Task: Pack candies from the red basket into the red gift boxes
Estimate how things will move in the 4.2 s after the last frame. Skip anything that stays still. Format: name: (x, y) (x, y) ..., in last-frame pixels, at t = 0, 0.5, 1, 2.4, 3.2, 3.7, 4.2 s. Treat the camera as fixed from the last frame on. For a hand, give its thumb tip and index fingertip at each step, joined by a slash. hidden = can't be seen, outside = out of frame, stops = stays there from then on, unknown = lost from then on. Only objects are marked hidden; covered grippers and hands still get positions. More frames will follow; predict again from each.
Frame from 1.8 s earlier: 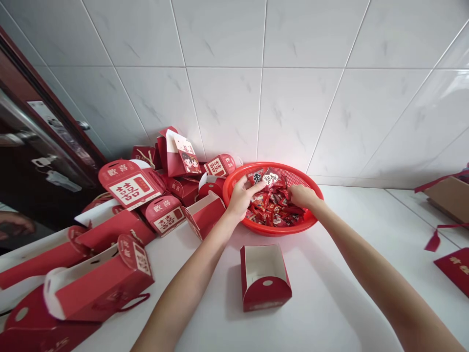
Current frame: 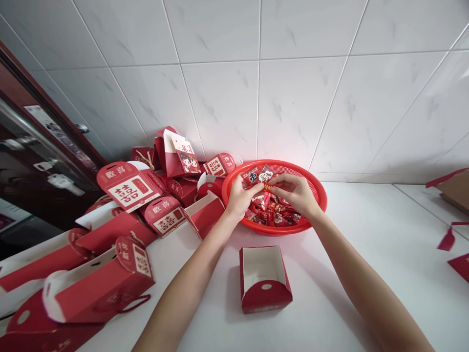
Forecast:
bunch of red wrapped candies: (259, 178) (247, 171) stops
left hand: (267, 183)/(256, 176) (251, 172)/(240, 177) (250, 171)/(238, 178) (252, 172)/(242, 176) stops
right hand: (268, 186)/(269, 184) (291, 176)/(288, 175) (281, 190)/(271, 187) (278, 192)/(266, 178) (274, 185)/(278, 191) (280, 197)/(269, 190) (272, 187)/(272, 184)

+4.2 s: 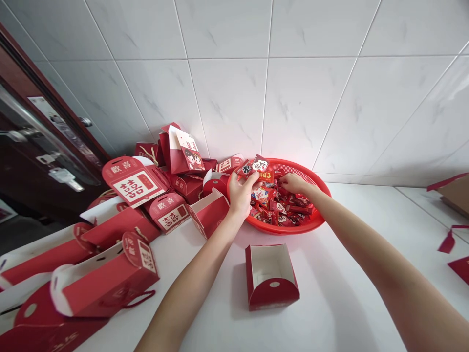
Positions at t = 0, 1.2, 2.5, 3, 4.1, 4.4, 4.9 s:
bunch of red wrapped candies: (253, 167) (253, 168) (264, 176) (258, 171) (250, 170) stops
left hand: (262, 172)/(249, 173) (261, 170)/(246, 174) (271, 178)/(259, 173) (264, 174)/(254, 172) (254, 170)/(244, 172) (249, 169)/(240, 172) (250, 169)/(241, 172)
right hand: (275, 186)/(275, 183) (275, 193)/(275, 187) (275, 186)/(274, 185) (295, 165)/(290, 167) (273, 204)/(268, 204) (262, 214)/(249, 210) (283, 193)/(276, 195)

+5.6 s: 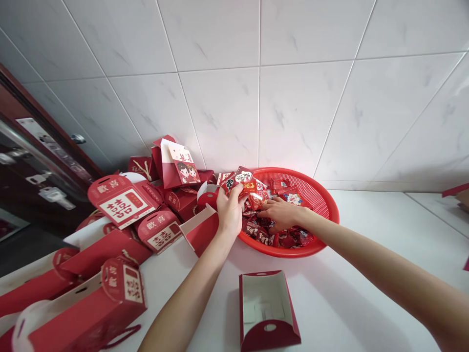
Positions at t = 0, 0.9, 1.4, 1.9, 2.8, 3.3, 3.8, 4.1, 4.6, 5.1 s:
bunch of red wrapped candies: (240, 182) (242, 184) (242, 184) (243, 184) (245, 185) (249, 186) (253, 187) (250, 185) (250, 184) (263, 190)
left hand: (243, 183)/(234, 185) (244, 183)/(235, 184) (244, 184)/(236, 184) (245, 184)/(236, 184) (247, 184)/(237, 183) (251, 184)/(242, 184) (256, 186)/(246, 183) (258, 187)/(246, 184) (259, 188)/(246, 185) (271, 196)/(262, 186)
right hand: (270, 232)/(258, 220) (277, 212)/(269, 206) (271, 206)/(270, 199) (270, 206)/(265, 195) (273, 201)/(268, 194) (271, 195)/(272, 193) (271, 187)/(278, 190) (269, 196)/(272, 193) (279, 184)/(280, 179) (279, 192)/(280, 187)

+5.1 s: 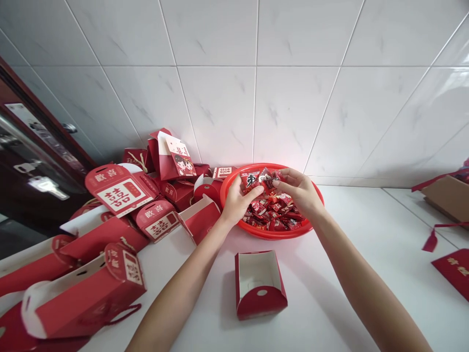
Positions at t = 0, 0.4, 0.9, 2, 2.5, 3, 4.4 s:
bunch of red wrapped candies: (257, 181) (258, 183) (246, 179) (251, 191) (251, 214) (255, 222) (285, 324)
left hand: (264, 186)/(257, 178) (268, 188)/(259, 179) (254, 179)/(239, 183) (259, 196)/(250, 183) (257, 227)/(247, 208) (257, 231)/(256, 217) (254, 304)/(261, 307)
right hand: (272, 182)/(273, 178) (268, 185)/(270, 184) (282, 215)/(273, 217) (293, 202)/(299, 202) (279, 227)/(279, 221) (265, 226)/(264, 227) outside

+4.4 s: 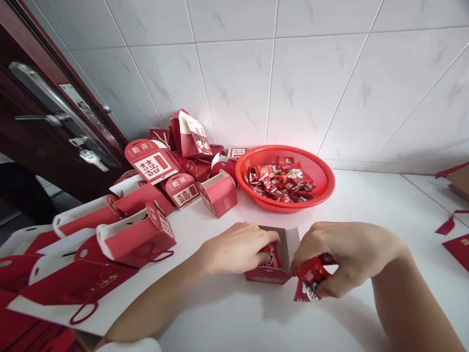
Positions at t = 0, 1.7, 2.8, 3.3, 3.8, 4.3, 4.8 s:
bunch of red wrapped candies: (289, 267) (275, 239) (286, 251) (284, 248) (280, 245) (271, 252) (269, 251)
left hand: (264, 254)/(270, 256) (274, 270)/(277, 264) (266, 253)/(271, 256) (256, 273)/(259, 272) (276, 268)/(269, 257) (277, 290)/(278, 220) (276, 283)/(276, 211)
right hand: (326, 300)/(317, 293) (278, 243)/(296, 242) (294, 261)/(308, 270) (300, 260)/(314, 264) (288, 238)/(295, 236) (288, 242)/(270, 243) (275, 223)/(275, 229)

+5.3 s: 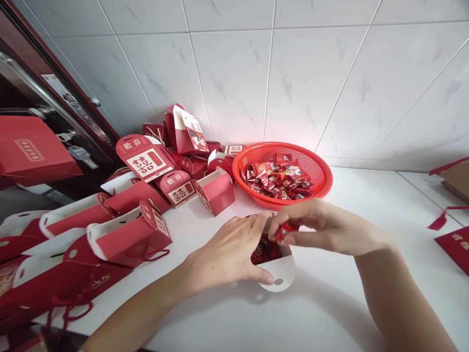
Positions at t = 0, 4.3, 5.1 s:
small open red gift box: (272, 252) (272, 270) (272, 252)
left hand: (276, 281)/(271, 232) (281, 310)/(270, 264) (269, 270)/(271, 235)
right hand: (283, 241)/(271, 245) (284, 256)/(285, 267) (284, 245)/(308, 246)

